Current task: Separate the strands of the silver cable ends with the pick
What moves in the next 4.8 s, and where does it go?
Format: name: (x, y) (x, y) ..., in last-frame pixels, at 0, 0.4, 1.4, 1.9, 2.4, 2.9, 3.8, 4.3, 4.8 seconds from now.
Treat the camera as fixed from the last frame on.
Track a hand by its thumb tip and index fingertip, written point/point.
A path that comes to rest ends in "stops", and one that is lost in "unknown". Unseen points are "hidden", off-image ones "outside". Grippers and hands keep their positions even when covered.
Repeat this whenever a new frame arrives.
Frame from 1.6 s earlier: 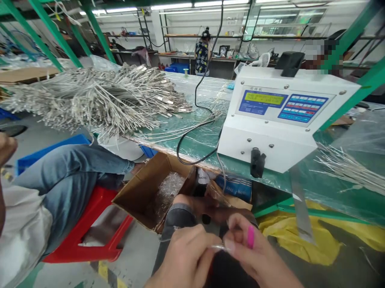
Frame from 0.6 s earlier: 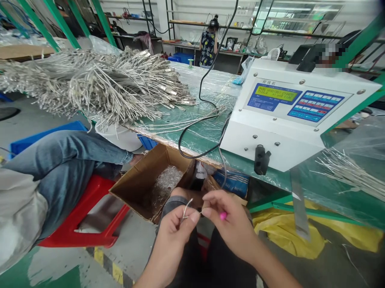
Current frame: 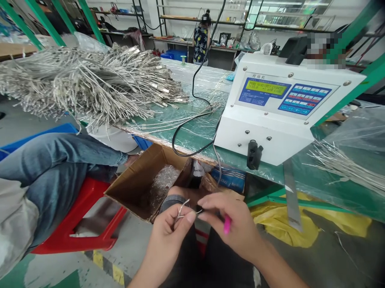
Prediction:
silver cable with split ends: (182, 216) (180, 197) (177, 204) (177, 201) (178, 200) (176, 198) (204, 201) (191, 203) (206, 206)
pink pick: (227, 225) (245, 189) (189, 227) (197, 187) (200, 188) (209, 190) (234, 209) (231, 198) (229, 207)
left hand: (198, 210)/(192, 224) (180, 198)/(183, 197) (175, 190)/(174, 181) (177, 194)/(175, 184) (178, 195)/(176, 186) (179, 197)/(177, 188) (205, 201)/(201, 193) (195, 201)/(188, 190) (209, 212)/(201, 202)
right hand: (203, 215)/(203, 209) (225, 182)/(228, 182) (175, 223)/(173, 234) (196, 183)/(187, 169) (197, 182)/(187, 170) (200, 182)/(200, 175) (218, 192)/(213, 193) (211, 189)/(209, 194) (208, 203)/(208, 209)

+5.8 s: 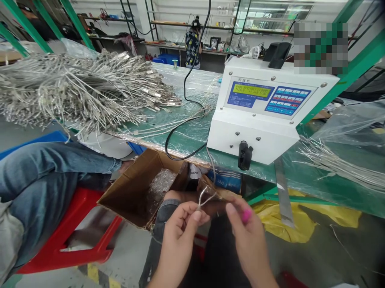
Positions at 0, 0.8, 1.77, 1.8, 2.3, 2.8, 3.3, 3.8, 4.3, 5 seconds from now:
silver cable with split ends: (199, 209) (207, 220) (206, 210) (207, 211) (188, 209) (205, 208) (203, 232) (216, 278) (191, 272) (213, 223)
pink pick: (246, 216) (228, 232) (240, 236) (242, 231) (287, 213) (275, 213) (283, 156) (279, 159) stops
left hand: (200, 209)/(202, 211) (206, 222)/(209, 225) (210, 211)/(207, 213) (212, 212)/(208, 214) (193, 202)/(191, 206) (211, 208)/(201, 190) (208, 224)/(196, 211) (221, 278)/(212, 261) (195, 277)/(187, 254) (217, 214)/(209, 211)
right hand: (228, 205)/(225, 199) (217, 220)/(211, 224) (218, 223)/(217, 205) (216, 221)/(216, 203) (262, 197)/(255, 198) (260, 200)/(250, 193) (287, 157)/(290, 150) (257, 233)/(246, 212) (300, 252)/(284, 258) (263, 181)/(256, 174)

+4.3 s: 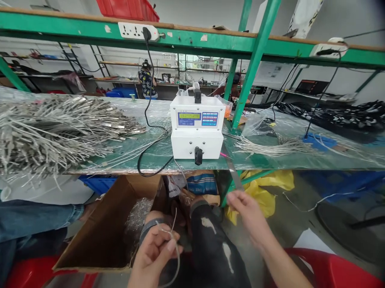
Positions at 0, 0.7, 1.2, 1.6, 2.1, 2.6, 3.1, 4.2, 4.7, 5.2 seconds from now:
silver cable with split ends: (174, 239) (184, 204) (195, 181) (200, 174) (200, 172) (202, 172) (199, 169) (184, 210) (193, 214) (195, 215)
left hand: (176, 236)/(171, 233) (184, 197)/(181, 199) (198, 175)/(193, 173) (203, 168)/(198, 165) (202, 165)/(196, 163) (202, 165)/(197, 165) (196, 165)/(194, 169) (184, 207)/(186, 212) (194, 212)/(199, 217) (197, 211)/(200, 223)
right hand: (226, 194)/(226, 205) (206, 166)/(206, 166) (195, 147)/(196, 152) (195, 147)/(198, 152) (196, 146)/(199, 153) (202, 161)/(201, 171) (198, 172)/(200, 182) (188, 212)/(190, 220) (192, 199)/(192, 204) (195, 196)/(195, 203)

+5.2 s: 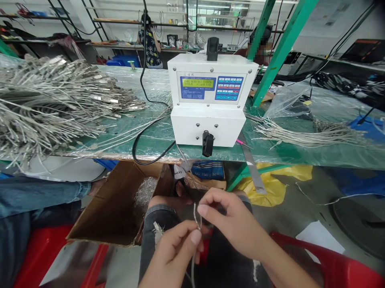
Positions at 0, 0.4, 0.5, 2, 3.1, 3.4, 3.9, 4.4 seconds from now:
silver cable with split ends: (199, 232) (199, 230) (200, 230) (202, 230) (204, 222) (198, 224) (205, 225) (194, 229)
left hand: (201, 227)/(205, 240) (201, 230)/(204, 244) (201, 232)/(207, 239) (205, 230)/(205, 243) (208, 221)/(205, 239) (199, 223)/(198, 238) (207, 226)/(201, 246) (198, 231)/(194, 250)
right hand: (199, 206)/(199, 214) (195, 214)/(204, 224) (195, 212)/(207, 223) (203, 207)/(203, 214) (215, 211)/(217, 218) (238, 190)/(237, 195) (212, 217)/(217, 226) (219, 219)/(218, 215)

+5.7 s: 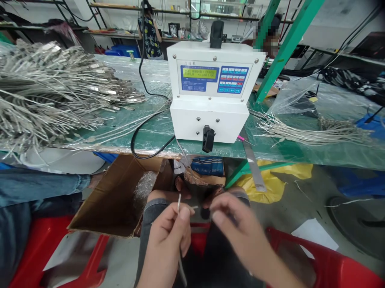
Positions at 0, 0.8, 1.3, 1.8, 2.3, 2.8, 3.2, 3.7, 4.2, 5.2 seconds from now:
silver cable with split ends: (180, 220) (185, 216) (179, 222) (188, 221) (203, 222) (200, 223) (195, 225) (199, 230) (196, 232) (199, 235)
left hand: (188, 205)/(190, 220) (177, 199)/(183, 199) (171, 199)/(177, 199) (184, 202)/(192, 200) (205, 221)/(213, 227) (207, 227)/(204, 233) (199, 221)/(198, 231) (202, 229)/(205, 239) (201, 230)/(205, 240) (200, 235)/(207, 240)
right hand: (208, 220)/(206, 220) (199, 238)/(205, 258) unknown

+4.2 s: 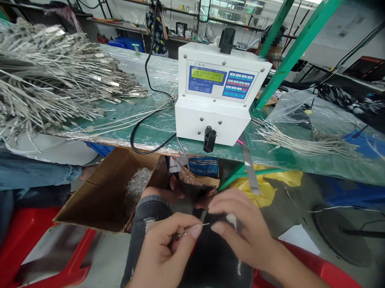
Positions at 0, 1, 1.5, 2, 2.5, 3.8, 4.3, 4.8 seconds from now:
silver cable with split ends: (194, 228) (197, 231) (201, 239) (198, 231) (197, 236) (189, 235) (201, 247) (217, 246)
left hand: (200, 226)/(202, 236) (198, 230)/(204, 236) (193, 234)/(205, 236) (194, 231)/(204, 230) (200, 231)/(202, 244) (195, 230)/(194, 248) (200, 244)/(207, 250) unknown
right hand: (216, 221)/(209, 218) (218, 212)/(215, 218) (207, 230)/(210, 237) (211, 211)/(214, 225) (216, 238)/(210, 242) (225, 204)/(223, 212) (209, 233)/(219, 248) (230, 256)/(223, 252)

